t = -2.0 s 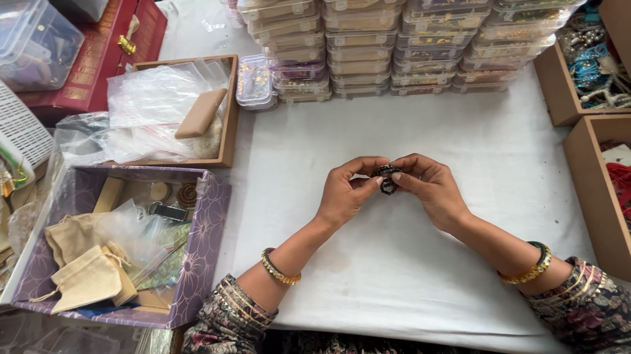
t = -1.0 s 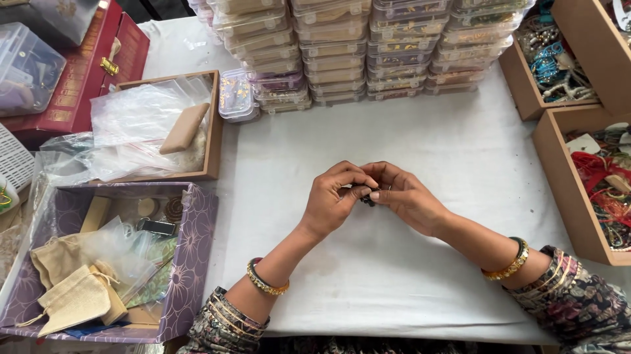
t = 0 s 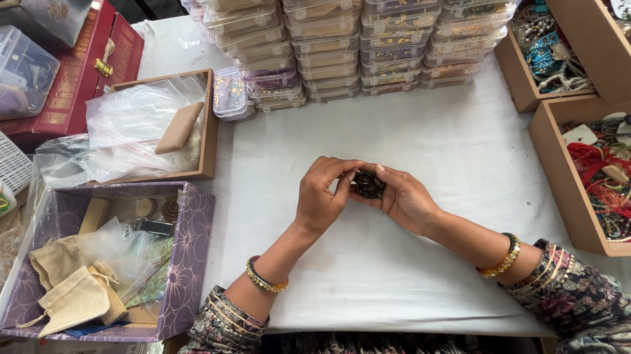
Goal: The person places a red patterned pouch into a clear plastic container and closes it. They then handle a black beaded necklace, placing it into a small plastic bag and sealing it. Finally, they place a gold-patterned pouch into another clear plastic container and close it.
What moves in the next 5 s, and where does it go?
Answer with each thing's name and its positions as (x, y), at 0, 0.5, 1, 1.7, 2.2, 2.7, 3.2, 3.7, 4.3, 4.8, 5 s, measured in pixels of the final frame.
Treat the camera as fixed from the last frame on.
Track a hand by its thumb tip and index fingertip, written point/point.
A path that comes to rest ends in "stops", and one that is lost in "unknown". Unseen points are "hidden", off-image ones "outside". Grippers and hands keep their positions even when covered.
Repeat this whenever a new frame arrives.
black beaded necklace: (368, 184) (381, 179) (425, 182) (407, 198) (404, 195) (409, 177) (436, 168) (423, 164) (401, 185) (393, 189) (394, 188)
small clear plastic bag: hidden hidden hidden hidden (134, 119) (309, 136) (348, 148) (350, 144) (343, 146) (343, 160) (343, 159)
left hand: (353, 172)/(361, 166) (353, 171)/(359, 155) (374, 144)/(381, 133) (136, 150)/(133, 132) (117, 109)/(100, 94) (356, 157)/(367, 127) (384, 185)/(390, 148) (380, 185)/(390, 152) (376, 170)/(383, 141) (389, 181)/(396, 150) (384, 178)/(390, 148)
right hand: (381, 163)/(355, 169) (383, 166)/(363, 158) (419, 161)/(391, 164) (428, 167)/(408, 169) (425, 168)/(406, 170) (426, 159)/(405, 155) (456, 146)/(420, 143) (466, 143)/(414, 143) (417, 169)/(390, 173) (408, 191)/(403, 167) (414, 194)/(399, 168)

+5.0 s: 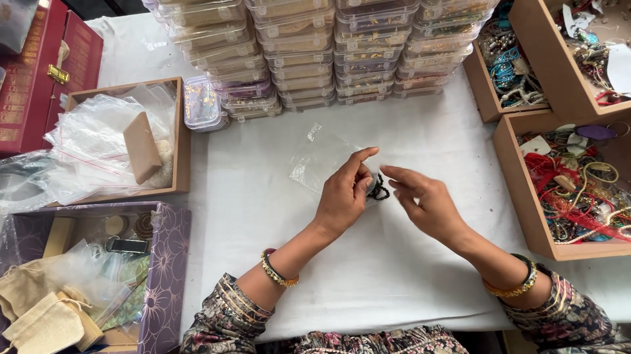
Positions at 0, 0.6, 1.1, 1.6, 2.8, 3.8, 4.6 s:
black beaded necklace: (378, 189) (378, 189) (376, 196) (374, 190) (366, 185) (394, 159) (383, 168)
small clear plastic bag: (327, 161) (337, 166) (357, 148) (356, 148) (379, 165) (373, 154) (357, 171)
left hand: (369, 180)/(375, 150) (397, 228)/(399, 176) (359, 197)/(383, 160) (362, 196)/(379, 151) (361, 176)/(375, 159) (336, 153)/(334, 149) (321, 173)/(309, 176)
right hand: (397, 194)/(383, 169) (401, 177)/(396, 174) (399, 187)/(397, 183) (405, 188)/(380, 181) (396, 187)/(413, 151) (421, 159)/(425, 159) (397, 176)/(400, 160)

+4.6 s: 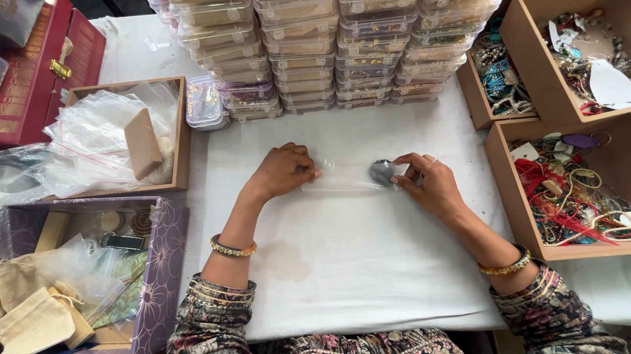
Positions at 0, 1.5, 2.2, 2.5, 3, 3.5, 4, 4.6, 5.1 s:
black beaded necklace: (383, 172) (379, 202) (381, 202) (377, 201) (374, 197) (374, 197) (373, 184) (376, 173) (373, 170)
small clear plastic bag: (355, 175) (359, 181) (364, 187) (369, 186) (370, 189) (371, 190) (369, 183) (373, 171) (373, 167)
left hand: (320, 176)/(308, 179) (336, 159)/(328, 162) (350, 163)/(332, 143) (346, 159)/(329, 138) (350, 176)/(342, 165) (342, 175)/(343, 173) (359, 189)/(349, 164) (369, 200)/(370, 181) (368, 208)/(378, 178)
right hand: (393, 181)/(396, 165) (384, 201)/(377, 180) (355, 168)/(354, 143) (361, 158)/(360, 153) (371, 155)/(367, 155) (378, 166)/(367, 166) (368, 168)/(366, 159) (377, 156)/(377, 146) (383, 162)/(375, 156)

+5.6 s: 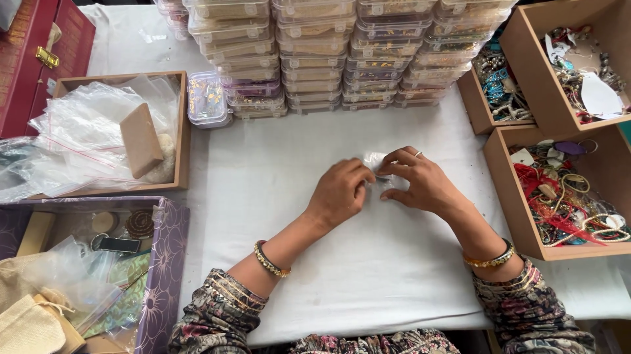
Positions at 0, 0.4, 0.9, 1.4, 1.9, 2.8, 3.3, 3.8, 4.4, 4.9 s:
black beaded necklace: (378, 175) (376, 179) (374, 184) (378, 189) (376, 189) (378, 185) (364, 185) (378, 159) (361, 161) (363, 153)
small clear plastic bag: (376, 167) (377, 165) (375, 181) (378, 186) (377, 187) (380, 185) (371, 184) (387, 160) (370, 157) (371, 149)
left hand: (363, 189)/(370, 184) (369, 197)/(374, 175) (371, 171)/(375, 160) (373, 170)/(372, 145) (365, 169)/(370, 146) (376, 180)/(378, 163) (380, 188)/(375, 155) (372, 178)/(385, 133) (35, 203)/(31, 177) outside
right hand: (382, 197)/(379, 175) (387, 182)/(382, 174) (387, 173)/(387, 159) (381, 175)/(382, 171) (379, 177)/(381, 174) (370, 193)/(370, 180) (369, 189)/(365, 178) (379, 172)/(369, 160) (362, 166)/(353, 161) (362, 158)/(356, 157)

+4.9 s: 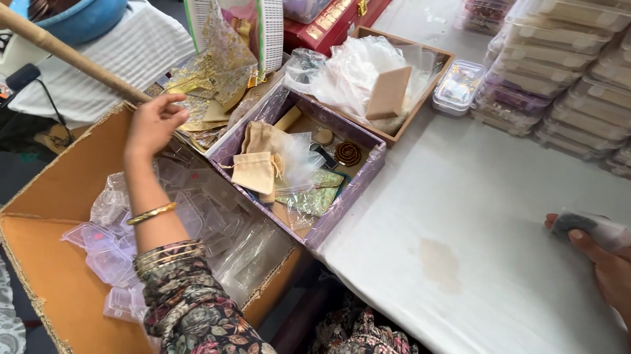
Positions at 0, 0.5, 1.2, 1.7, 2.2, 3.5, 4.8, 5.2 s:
black beaded necklace: (572, 226) (573, 228) outside outside (610, 236) hidden (620, 243) (617, 251)
small clear plastic bag: (587, 229) (591, 232) outside outside (613, 251) hidden hidden hidden
gold-patterned pouch: (219, 67) (218, 58) (590, 192) (607, 211) (587, 195) (606, 223) outside outside
left hand: (189, 113)/(186, 98) (220, 70)/(221, 76) (598, 231)/(605, 215) (577, 252)/(609, 240) (583, 234)/(628, 213) (585, 284)/(591, 287) (581, 202)/(576, 194) (539, 262)/(601, 233)
right hand: (568, 230)/(556, 224) (568, 232)/(558, 225) outside outside outside/(617, 258) (617, 274)/(624, 269) outside outside

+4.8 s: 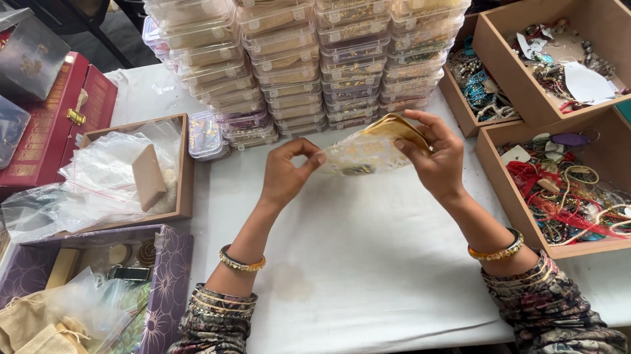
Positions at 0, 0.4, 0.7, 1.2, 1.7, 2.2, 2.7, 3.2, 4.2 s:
black beaded necklace: (358, 169) (362, 175) (365, 181) (369, 189) hidden hidden hidden hidden hidden
gold-patterned pouch: (373, 149) (369, 183) (361, 178) (379, 158) (376, 152) (369, 179) (364, 179) (371, 190) (367, 193)
left hand: (326, 159)/(320, 156) (341, 212)/(353, 168) (339, 234)/(354, 166) (372, 202)/(376, 180) (341, 170)/(344, 159) (348, 197)/(341, 193) (341, 183)/(341, 156) (358, 209)/(382, 185) (355, 198)/(369, 174)
right hand: (395, 142)/(407, 113) (396, 164)/(387, 153) (380, 174)/(376, 170) (422, 131)/(413, 133) (408, 138)/(408, 132) (405, 185)/(403, 170) (389, 175)/(393, 147) (390, 163)/(395, 148) (378, 184)/(380, 164)

